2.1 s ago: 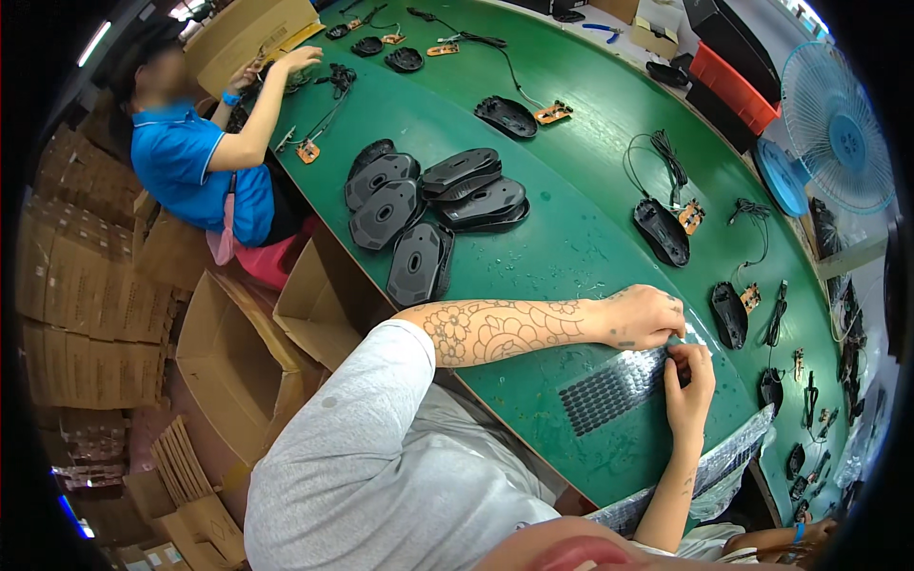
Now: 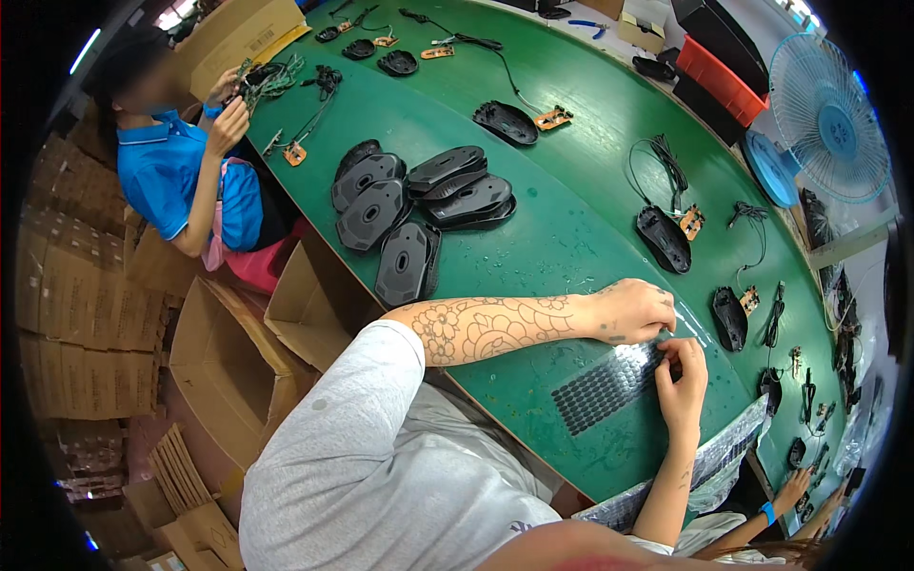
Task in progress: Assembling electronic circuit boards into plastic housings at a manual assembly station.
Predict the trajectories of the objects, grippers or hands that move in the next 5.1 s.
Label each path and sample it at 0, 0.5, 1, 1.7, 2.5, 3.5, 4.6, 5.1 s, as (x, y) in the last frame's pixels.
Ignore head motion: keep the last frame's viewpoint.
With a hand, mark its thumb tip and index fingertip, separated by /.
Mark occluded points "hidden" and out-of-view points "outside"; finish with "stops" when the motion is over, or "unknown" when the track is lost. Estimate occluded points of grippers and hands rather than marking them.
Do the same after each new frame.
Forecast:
orange circuit board with black cable: (553, 118) (553, 118) (553, 118) (553, 118) (559, 120) (653, 322) (649, 353) (645, 353)

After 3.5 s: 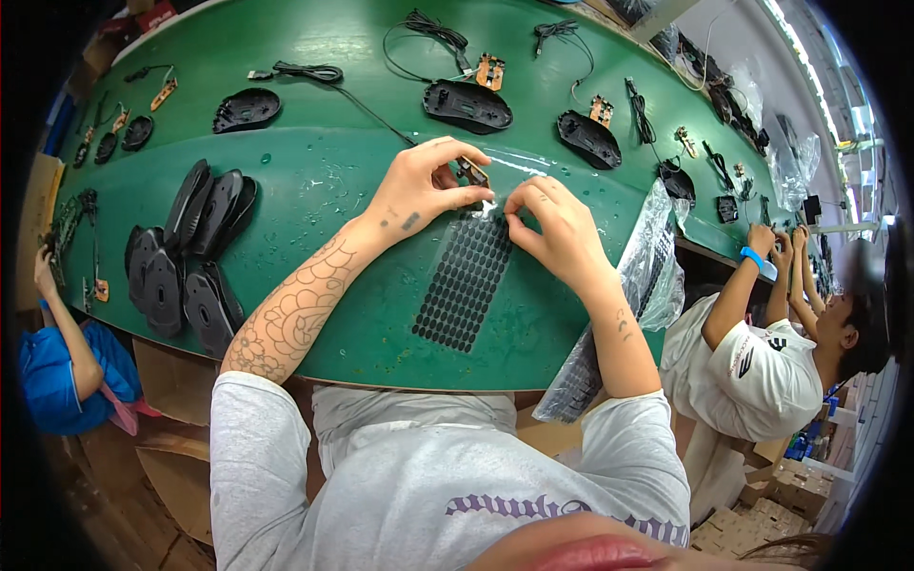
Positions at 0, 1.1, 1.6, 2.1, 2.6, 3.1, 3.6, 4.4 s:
orange circuit board with black cable: (473, 174) (490, 210) (487, 212) (486, 214) (484, 213) (528, 173) (507, 176) (521, 182)
left hand: (480, 193)/(484, 166) (488, 201)/(484, 189) (491, 204)/(488, 189) unknown
right hand: (517, 220)/(519, 213) (519, 201)/(521, 191) (514, 208)/(539, 193) (513, 211)/(549, 203) (511, 212)/(543, 203) (541, 179)/(535, 176) (528, 175)/(523, 173) (538, 179)/(531, 174)

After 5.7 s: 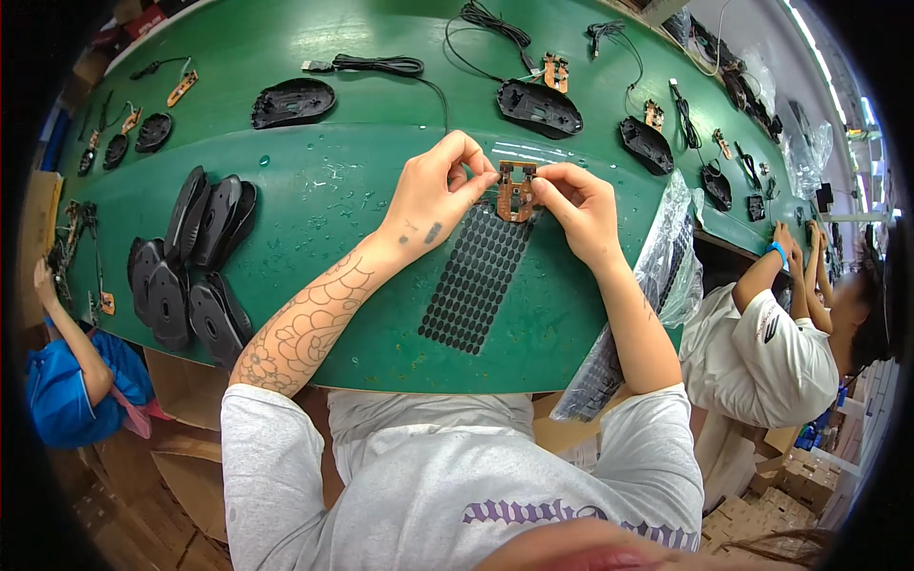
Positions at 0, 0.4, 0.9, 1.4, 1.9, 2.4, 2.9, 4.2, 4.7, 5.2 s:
orange circuit board with black cable: (516, 191) (515, 189) (509, 184) (505, 189) (494, 187) (446, 72) outside (407, 17) stops
orange circuit board with black cable: (181, 89) (181, 89) (181, 89) (181, 89) (181, 89) (181, 89) (181, 89) (181, 89) (199, 81) (227, 57)
left hand: (485, 185)/(476, 182) (484, 184)/(470, 184) (482, 176)/(468, 181) (480, 169)/(484, 167) (465, 173)/(474, 164) (400, 62)/(411, 54) outside (298, 43)/(285, 60) (197, 93)/(192, 99) (227, 70)/(220, 87)
right hand: (536, 190)/(533, 181) (535, 187)/(532, 179) (534, 187)/(531, 176) (524, 188)/(522, 177) (513, 187)/(508, 176) (515, 166)/(507, 153) (519, 166)/(508, 155) (525, 171)/(514, 162) (516, 171)/(504, 161) (518, 183)/(509, 173)

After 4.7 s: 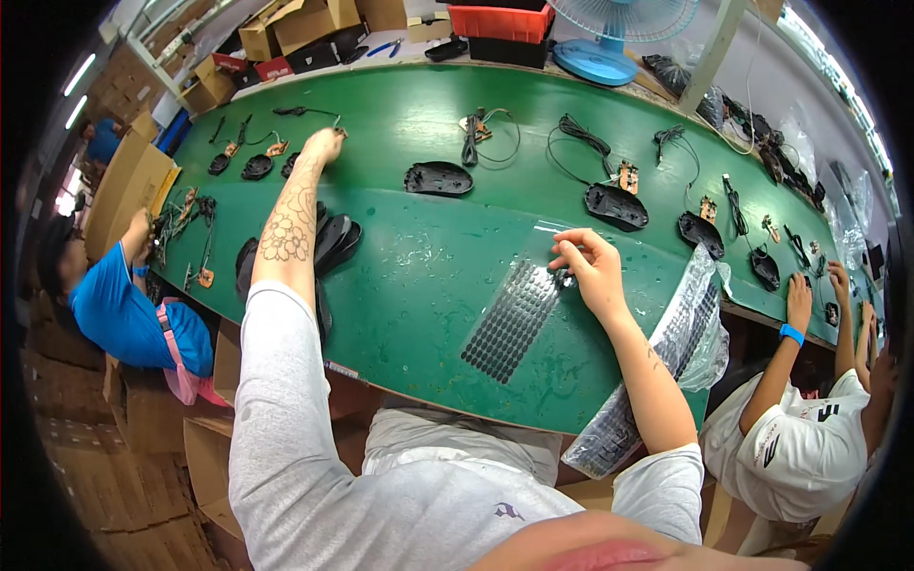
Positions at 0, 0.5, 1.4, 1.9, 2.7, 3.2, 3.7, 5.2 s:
orange circuit board with black cable: (340, 133) (366, 122) (442, 134) (465, 156) (461, 171) (489, 221) (512, 244) (522, 254)
left hand: (337, 141)/(331, 145) (363, 132)/(355, 143) (431, 144)/(448, 131) (449, 151)/(445, 145) (453, 169)/(452, 158) (491, 220)/(500, 192) (508, 253)/(531, 222) (524, 258)/(528, 242)
right hand: (562, 248)/(555, 241) (563, 259)/(558, 251) (541, 282)/(544, 265) (543, 279)/(546, 264) (542, 281)/(543, 268) (553, 265)/(565, 251) (541, 271)/(558, 252) (558, 258)/(578, 246)

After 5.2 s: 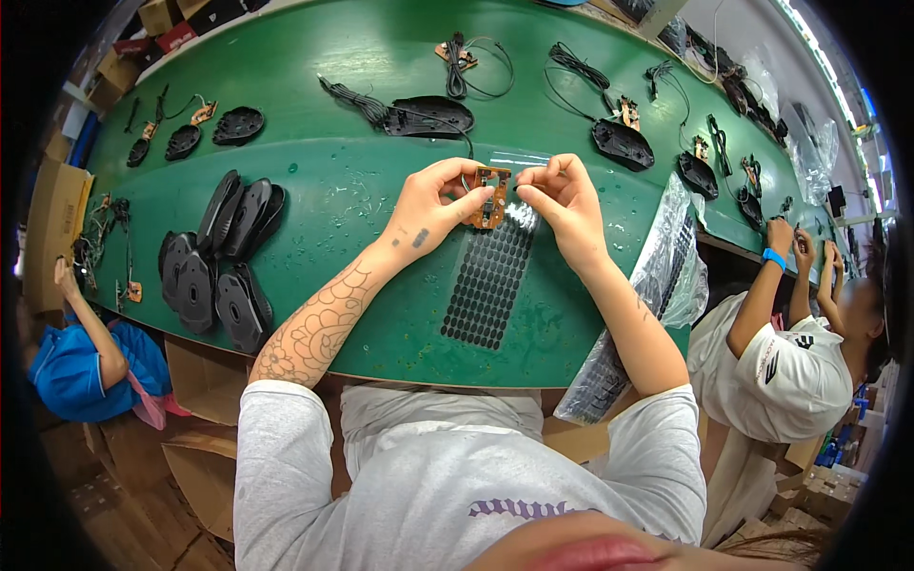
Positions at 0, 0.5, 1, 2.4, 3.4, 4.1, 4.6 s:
orange circuit board with black cable: (488, 198) (495, 202) (496, 204) (530, 166) (532, 169) hidden hidden
left hand: (485, 198)/(486, 178) (489, 205)/(491, 184) (492, 206)/(496, 185) (512, 212)/(512, 203) (520, 225)/(515, 222) (520, 225)/(517, 221) (523, 229)/(522, 223)
right hand: (525, 194)/(548, 179) (523, 201)/(552, 189) (524, 201)/(555, 191) (552, 171)/(573, 174) (547, 174)/(570, 177) unknown

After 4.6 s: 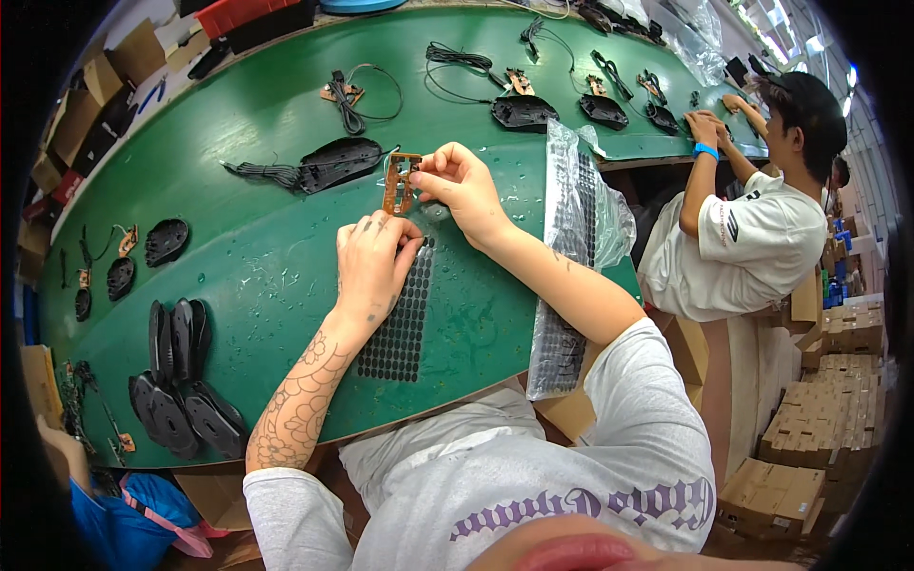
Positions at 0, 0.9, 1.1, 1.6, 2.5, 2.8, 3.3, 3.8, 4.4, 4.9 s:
orange circuit board with black cable: hidden (416, 184) (409, 195) (398, 210) (397, 209) (396, 210) (394, 210) (249, 113) (212, 151) (232, 157)
left hand: (414, 245)/(410, 240) (385, 227)/(377, 224) (361, 214)/(351, 217) (368, 219)/(349, 232) (367, 218)/(350, 233) (366, 218)/(350, 234) (366, 217)/(353, 226) (239, 113)/(232, 100) (203, 140)/(203, 130) (210, 162)/(203, 150)

